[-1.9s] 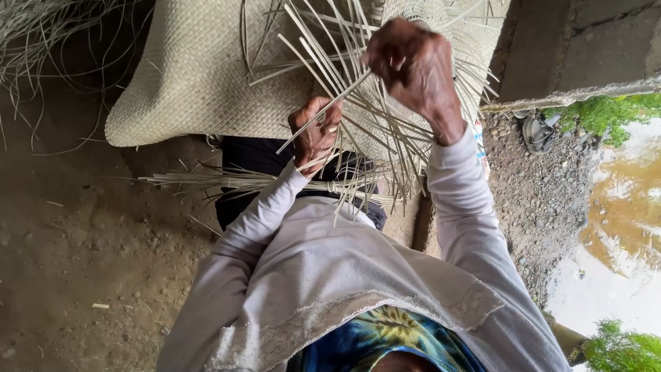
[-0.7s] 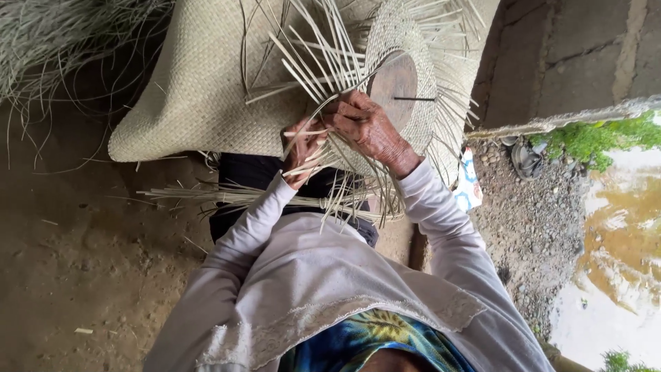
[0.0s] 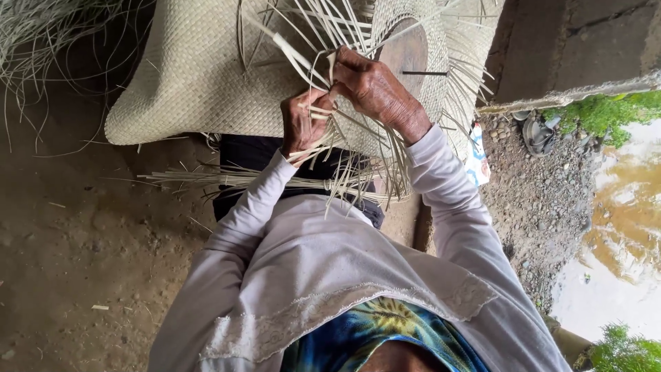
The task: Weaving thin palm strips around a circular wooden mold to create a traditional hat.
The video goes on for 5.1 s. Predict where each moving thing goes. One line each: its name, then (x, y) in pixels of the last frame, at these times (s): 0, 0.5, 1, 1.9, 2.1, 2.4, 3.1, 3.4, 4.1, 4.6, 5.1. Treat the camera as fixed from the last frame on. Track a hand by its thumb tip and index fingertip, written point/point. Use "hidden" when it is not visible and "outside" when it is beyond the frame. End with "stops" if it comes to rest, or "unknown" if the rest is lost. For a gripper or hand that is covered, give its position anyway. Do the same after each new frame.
left hand: (336, 95)/(326, 112) (325, 91)/(327, 106) (334, 90)/(330, 99) (338, 89)/(318, 113) (337, 88)/(319, 110) (333, 88)/(325, 107) (333, 90)/(322, 109) (334, 91)/(326, 101) (335, 89)/(325, 107) (339, 91)/(331, 101) (336, 89)/(334, 98)
right hand: (329, 84)/(331, 79) (329, 69)/(332, 72) (357, 88)/(352, 90) (356, 82)/(361, 67) (356, 87)/(363, 92) (342, 108)/(367, 116) (378, 119)/(382, 127) (397, 131)/(399, 133) (344, 83)/(344, 84) (334, 80)/(340, 79) (340, 88)/(339, 89)

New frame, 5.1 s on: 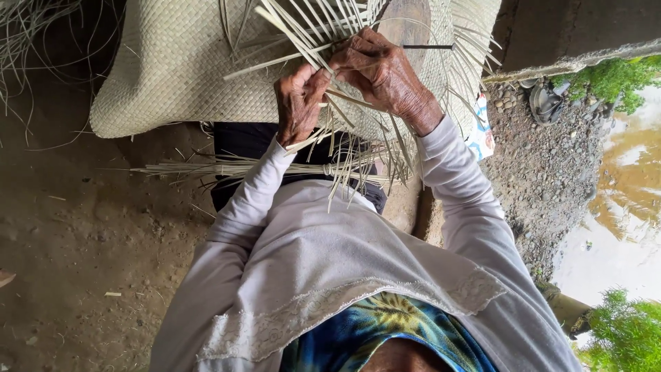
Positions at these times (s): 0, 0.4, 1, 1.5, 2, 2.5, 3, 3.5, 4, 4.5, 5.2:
thin palm strip: hidden hidden hidden hidden hidden hidden hidden (386, 142) (505, 51) (351, 34) (349, 90)
left hand: (331, 70)/(329, 79) (331, 73)/(328, 82) (327, 82)/(325, 79) (332, 66)/(315, 90) (334, 66)/(328, 74) (334, 71)/(316, 93) (332, 68)/(319, 89) (333, 65)/(322, 88) (336, 68)/(327, 87) (342, 74)/(334, 79) (343, 88)/(301, 82)
right hand: (335, 69)/(335, 71) (336, 75)/(334, 71) (327, 83)/(352, 72) (350, 50)/(356, 39) (349, 59)/(359, 61) (351, 85)/(370, 100) (427, 107)/(432, 117) (392, 137)/(398, 153) (449, 38)/(450, 25) (370, 41)/(369, 45) (294, 120)/(296, 124)

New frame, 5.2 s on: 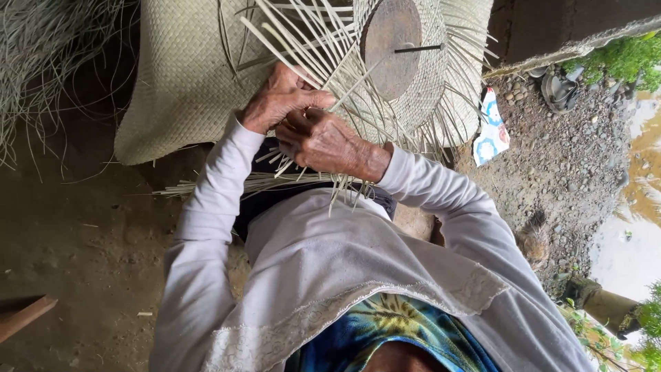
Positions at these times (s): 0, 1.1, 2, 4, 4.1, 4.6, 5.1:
left hand: (334, 100)/(293, 98) (316, 87)/(314, 104) (310, 89)/(297, 86) (319, 84)/(318, 87) (322, 80)/(319, 89) (332, 81)/(326, 89) (325, 76)/(323, 88)
right hand: (289, 134)/(291, 138) (367, 55)/(368, 34) (310, 87)/(316, 77) (381, 67)/(376, 57) (362, 81)/(362, 79) (332, 59)/(334, 54) (319, 59)/(326, 47)

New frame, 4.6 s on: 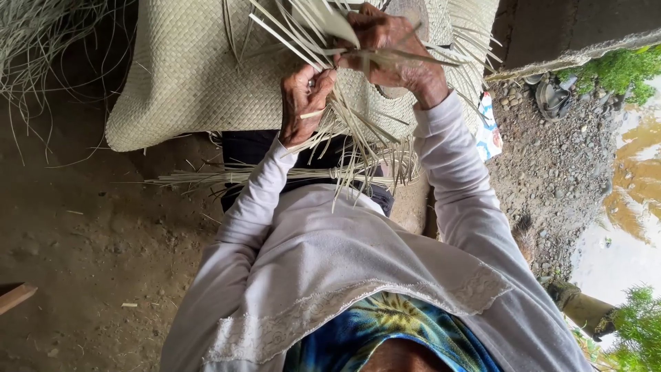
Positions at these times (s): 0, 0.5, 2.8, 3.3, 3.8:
left hand: (338, 75)/(331, 83) (331, 70)/(329, 81) (305, 65)/(331, 65) (336, 64)/(327, 68) (336, 62)/(334, 60)
right hand: (339, 52)/(341, 47) (326, 51)/(334, 39) (359, 69)/(359, 68) (336, 51)/(356, 48) (329, 46)/(341, 45)

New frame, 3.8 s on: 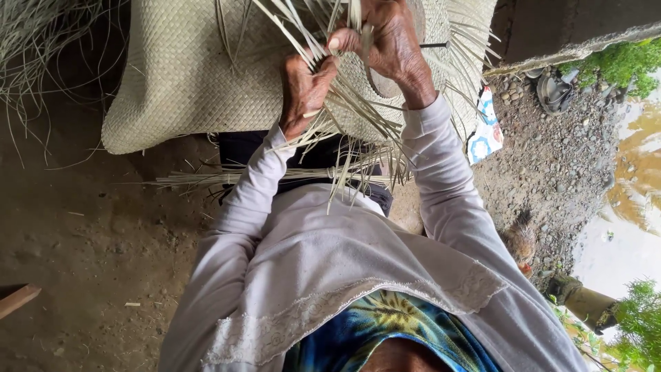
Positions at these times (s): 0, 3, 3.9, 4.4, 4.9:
left hand: (333, 57)/(331, 55) (316, 70)/(314, 64) (334, 49)/(337, 49) (326, 44)/(315, 38) (354, 47)/(324, 40)
right hand: (324, 41)/(337, 40) (354, 47)/(357, 47) (360, 16)/(364, 25) (382, 43)/(369, 47) unknown

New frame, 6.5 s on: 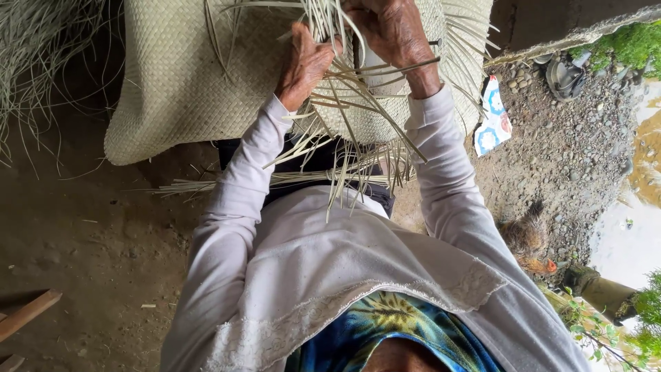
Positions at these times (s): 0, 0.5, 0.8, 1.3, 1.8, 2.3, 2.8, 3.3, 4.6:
left hand: (336, 48)/(315, 47) (335, 43)/(317, 32) (311, 48)/(313, 31) (294, 110)/(311, 49) (341, 47)/(314, 52) (314, 73)/(286, 38) (304, 84)/(300, 89) (306, 82)/(305, 91) (289, 94)/(302, 88)
right hand: (347, 11)/(349, 18) (368, 33)/(360, 42) (350, 55)/(352, 61) (347, 61)/(343, 42) (339, 42)/(349, 50) (287, 134)/(278, 131) (312, 119)/(278, 125) (357, 64)/(346, 36) (299, 77)/(297, 60)

